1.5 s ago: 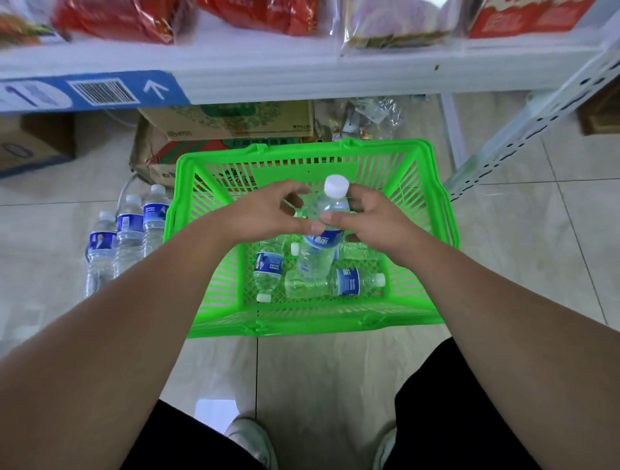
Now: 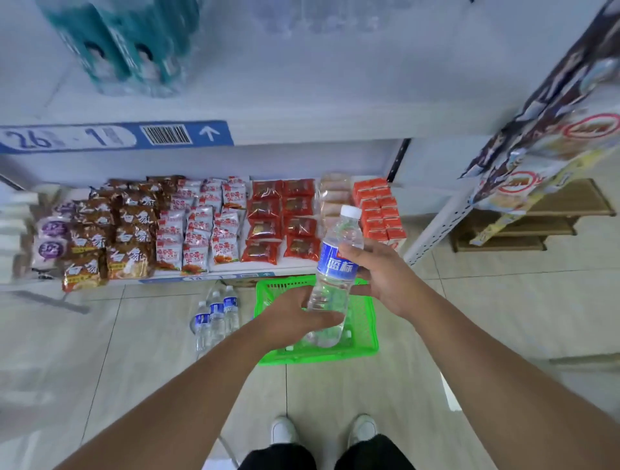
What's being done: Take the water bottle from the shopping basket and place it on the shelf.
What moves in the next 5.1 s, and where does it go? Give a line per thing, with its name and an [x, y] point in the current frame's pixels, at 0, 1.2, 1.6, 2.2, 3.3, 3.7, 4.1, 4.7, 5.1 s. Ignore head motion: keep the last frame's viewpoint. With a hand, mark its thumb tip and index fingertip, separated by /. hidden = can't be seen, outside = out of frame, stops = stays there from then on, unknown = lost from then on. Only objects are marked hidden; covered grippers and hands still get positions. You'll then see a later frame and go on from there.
clear water bottle with blue label: [335, 275] [456, 3] outside outside outside outside outside outside hidden
left hand: [343, 316]/[336, 304] [470, 74]/[450, 53] [455, 58]/[440, 21] [439, 26]/outside [410, 26]/[404, 5] [393, 60]/[410, 56] [358, 135]/[373, 137] [305, 271]/[313, 276] [297, 316]/[301, 319]
right hand: [337, 247]/[331, 246] outside outside outside outside outside [390, 89]/[385, 97] [347, 238]/[336, 244] [345, 292]/[343, 300]

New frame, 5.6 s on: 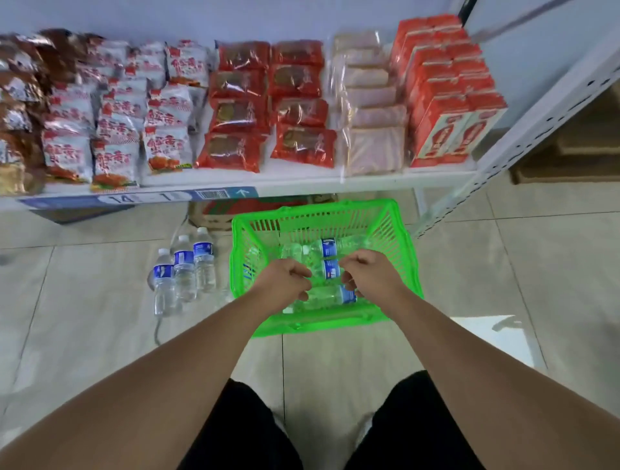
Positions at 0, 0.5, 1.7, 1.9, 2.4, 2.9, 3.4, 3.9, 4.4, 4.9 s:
clear water bottle with blue label: [292, 254] [292, 254] [299, 284] [295, 282] [297, 301] [315, 287] [317, 270] [337, 233] hidden hidden
left hand: [307, 284]/[309, 278] [289, 299]/[289, 292] [305, 303]/[300, 305] [295, 300]/[290, 302] [296, 266]/[289, 266] [311, 261]/[301, 236] [318, 299]/[322, 279] [361, 286]/[328, 258] unknown
right hand: [344, 263]/[341, 271] [323, 268]/[320, 273] [321, 291]/[323, 292] [323, 284]/[324, 287] [306, 291]/[306, 271] [303, 268]/[305, 253] [324, 235]/[311, 227] [322, 196]/[330, 188] unknown

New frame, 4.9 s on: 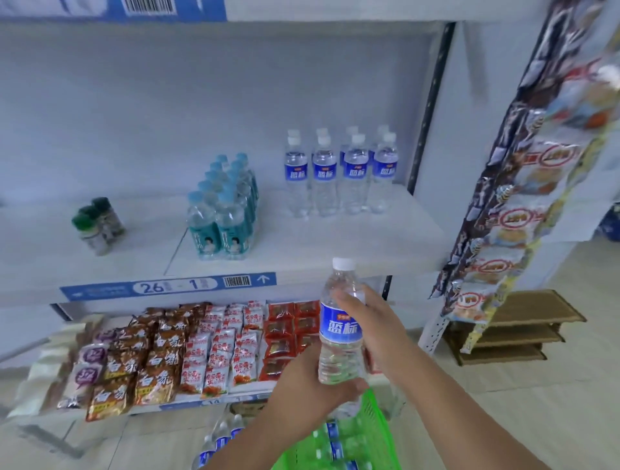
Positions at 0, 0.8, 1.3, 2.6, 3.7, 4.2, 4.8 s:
clear water bottle with blue label: [341, 334] [305, 202] [298, 187] stops
left hand: [365, 384]/[352, 354] [324, 239]/[311, 224] [313, 219]/[300, 204] [312, 247]/[313, 250] [322, 378]/[322, 381] [334, 460]/[332, 454] outside/[325, 469]
right hand: [331, 293]/[327, 285] [299, 178]/[302, 178] [293, 165]/[298, 172] [323, 208]/[321, 213] [341, 367]/[340, 371] [352, 432]/[350, 434] [354, 442]/[356, 448]

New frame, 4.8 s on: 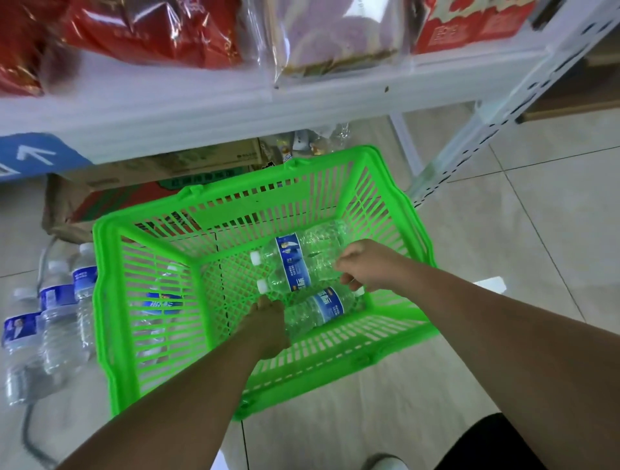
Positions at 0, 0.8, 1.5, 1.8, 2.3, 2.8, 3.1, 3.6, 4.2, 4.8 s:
clear water bottle with blue label: [319, 310] [321, 318] [321, 283] [325, 252] hidden hidden hidden hidden hidden hidden
left hand: [289, 342]/[278, 307] [294, 341]/[274, 305] [301, 326]/[287, 309] [326, 318]/[303, 275] [478, 278]/[419, 164] unknown
right hand: [336, 264]/[339, 273] [350, 277]/[354, 284] [329, 229]/[328, 251] [317, 173]/[315, 178] unknown

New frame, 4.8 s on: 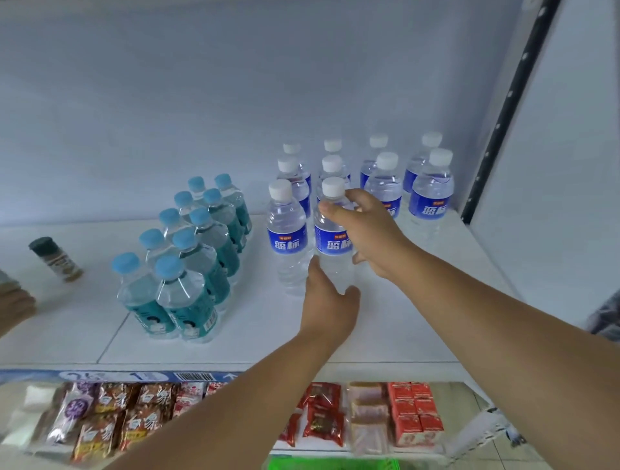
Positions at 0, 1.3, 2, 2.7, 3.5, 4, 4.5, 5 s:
left hand: [350, 287]/[323, 251] [348, 317]/[327, 281] outside outside outside outside outside outside
right hand: [321, 199]/[330, 196] [327, 211]/[355, 200] [308, 410]/[311, 418] outside outside outside outside outside

